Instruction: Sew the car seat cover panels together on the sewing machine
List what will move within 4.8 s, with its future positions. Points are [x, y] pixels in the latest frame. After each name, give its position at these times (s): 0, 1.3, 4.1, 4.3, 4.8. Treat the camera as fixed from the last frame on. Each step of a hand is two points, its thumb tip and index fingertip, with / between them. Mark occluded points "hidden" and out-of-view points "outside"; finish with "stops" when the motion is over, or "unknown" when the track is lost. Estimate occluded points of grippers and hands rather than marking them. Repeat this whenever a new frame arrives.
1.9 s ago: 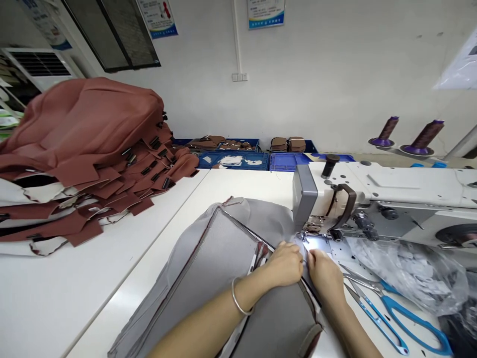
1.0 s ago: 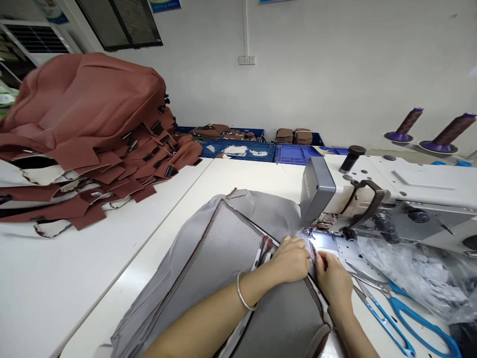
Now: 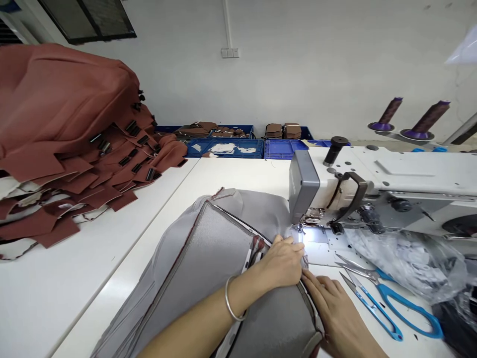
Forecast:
gray car seat cover: [212, 273] [224, 251] hidden [240, 205] [240, 205]
left hand: [298, 265]/[298, 266] [304, 245]/[299, 251] unknown
right hand: [322, 315]/[302, 278] [309, 273]/[295, 254] unknown

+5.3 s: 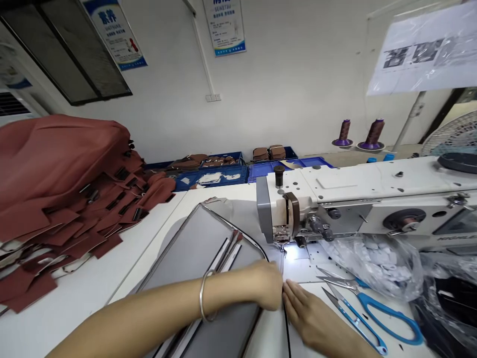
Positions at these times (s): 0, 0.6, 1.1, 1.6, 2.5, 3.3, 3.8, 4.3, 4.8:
gray car seat cover: [209, 273] [204, 282] [203, 285] [199, 288] [203, 298] [212, 289] [217, 290] [217, 284] [218, 277]
gray strip with black edge: [288, 323] [288, 326] [290, 325] [294, 330] [292, 340] [295, 326] [293, 342] [298, 336] [295, 348]
left hand: [275, 302]/[282, 294] [277, 308]/[286, 288] [281, 304]/[288, 288] [286, 284]/[289, 277] unknown
right hand: [291, 314]/[279, 296] [289, 306]/[279, 289] [290, 296]/[279, 283] [293, 294]/[281, 281] [293, 305]/[279, 293] [291, 294]/[279, 282] [292, 305]/[279, 294] [292, 300]/[281, 290] [293, 316]/[281, 307]

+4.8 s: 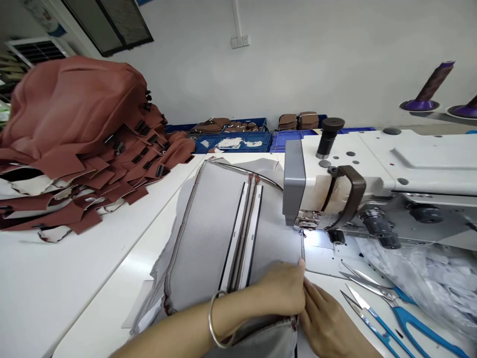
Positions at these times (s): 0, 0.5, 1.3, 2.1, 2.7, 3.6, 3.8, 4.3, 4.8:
gray car seat cover: [227, 244] [232, 233] [237, 218] [238, 210] [239, 217] [231, 234] [227, 233] [223, 232] [218, 231]
gray strip with black edge: [302, 340] [300, 317] [297, 300] [298, 310] [300, 336] [299, 324] [300, 323] [297, 284] [297, 279]
left hand: [300, 293]/[304, 264] [298, 258]/[303, 247] [296, 254]/[295, 257] [272, 246]/[276, 243] [285, 248]/[289, 246] [303, 260]/[299, 266] [303, 253]/[302, 255] [266, 250]/[275, 242] [269, 279]/[285, 263]
right hand: [304, 308]/[291, 294] [307, 294]/[295, 287] [305, 283]/[293, 271] [310, 291]/[293, 272] [263, 276]/[258, 261] [305, 293]/[293, 279] [304, 289]/[293, 278] [270, 323]/[269, 302] [261, 298]/[257, 280]

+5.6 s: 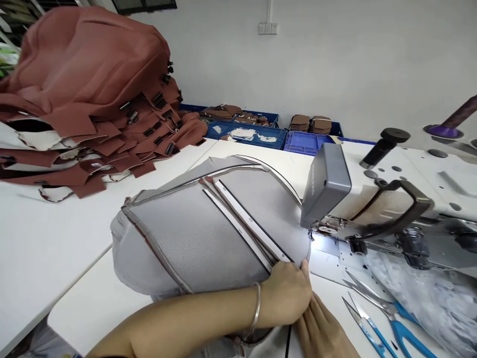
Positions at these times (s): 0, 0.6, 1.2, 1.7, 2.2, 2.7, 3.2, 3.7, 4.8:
gray car seat cover: [216, 239] [219, 231] [216, 240] [221, 231] [221, 231] [230, 220] [228, 219] [229, 213] [230, 223]
gray strip with black edge: [294, 341] [297, 322] [290, 337] [302, 327] [296, 336] [301, 318] [300, 318] [304, 325] [295, 325]
left hand: [299, 295]/[306, 262] [306, 266]/[309, 255] [298, 292]/[306, 263] [304, 271]/[309, 258] unknown
right hand: [303, 324]/[290, 305] [310, 297]/[295, 280] [302, 313]/[288, 297] [310, 301]/[297, 284] [305, 314]/[294, 308] [312, 294]/[298, 278] [309, 292]/[297, 277] [320, 299]/[305, 276] [300, 300]/[293, 283]

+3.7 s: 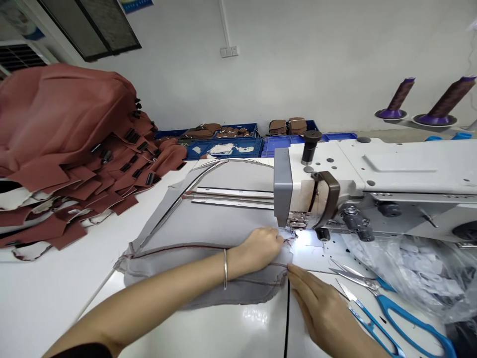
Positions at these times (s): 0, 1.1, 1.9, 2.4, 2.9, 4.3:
gray car seat cover: [212, 231] [216, 240] [210, 240] [202, 254] [198, 262] hidden
left hand: [276, 245]/[277, 245] [288, 256]/[288, 255] [261, 252]/[278, 236] [280, 276]/[282, 270] [278, 283]/[293, 272] unknown
right hand: [306, 294]/[289, 275] [292, 300]/[284, 285] [304, 285]/[290, 272] unknown

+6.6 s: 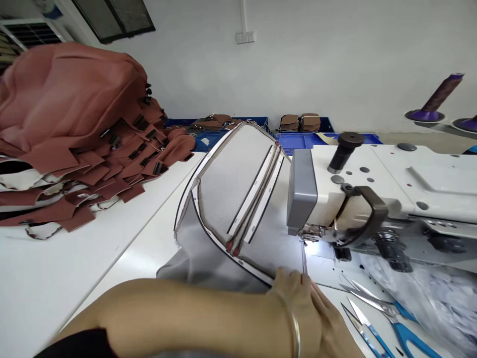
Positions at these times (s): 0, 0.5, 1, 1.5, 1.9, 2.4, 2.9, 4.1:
gray car seat cover: [235, 234] [226, 246] [232, 225] [235, 214] [240, 217] [237, 206] [243, 202] [244, 203]
gray strip with black edge: [305, 264] [305, 275] [303, 254] [304, 252] hidden hidden hidden hidden
left hand: [312, 316]/[306, 306] [301, 332]/[300, 290] [299, 294]/[302, 275] [298, 275]/[300, 256] [297, 275]/[296, 275] [298, 266]/[298, 264] [302, 260]/[302, 249] [296, 270]/[298, 257]
right hand: [302, 319]/[285, 301] [303, 331]/[287, 312] [301, 291]/[288, 277] [303, 282]/[292, 265] [308, 292]/[298, 272] [309, 274]/[298, 259] [312, 273]/[300, 255] [311, 280]/[299, 265]

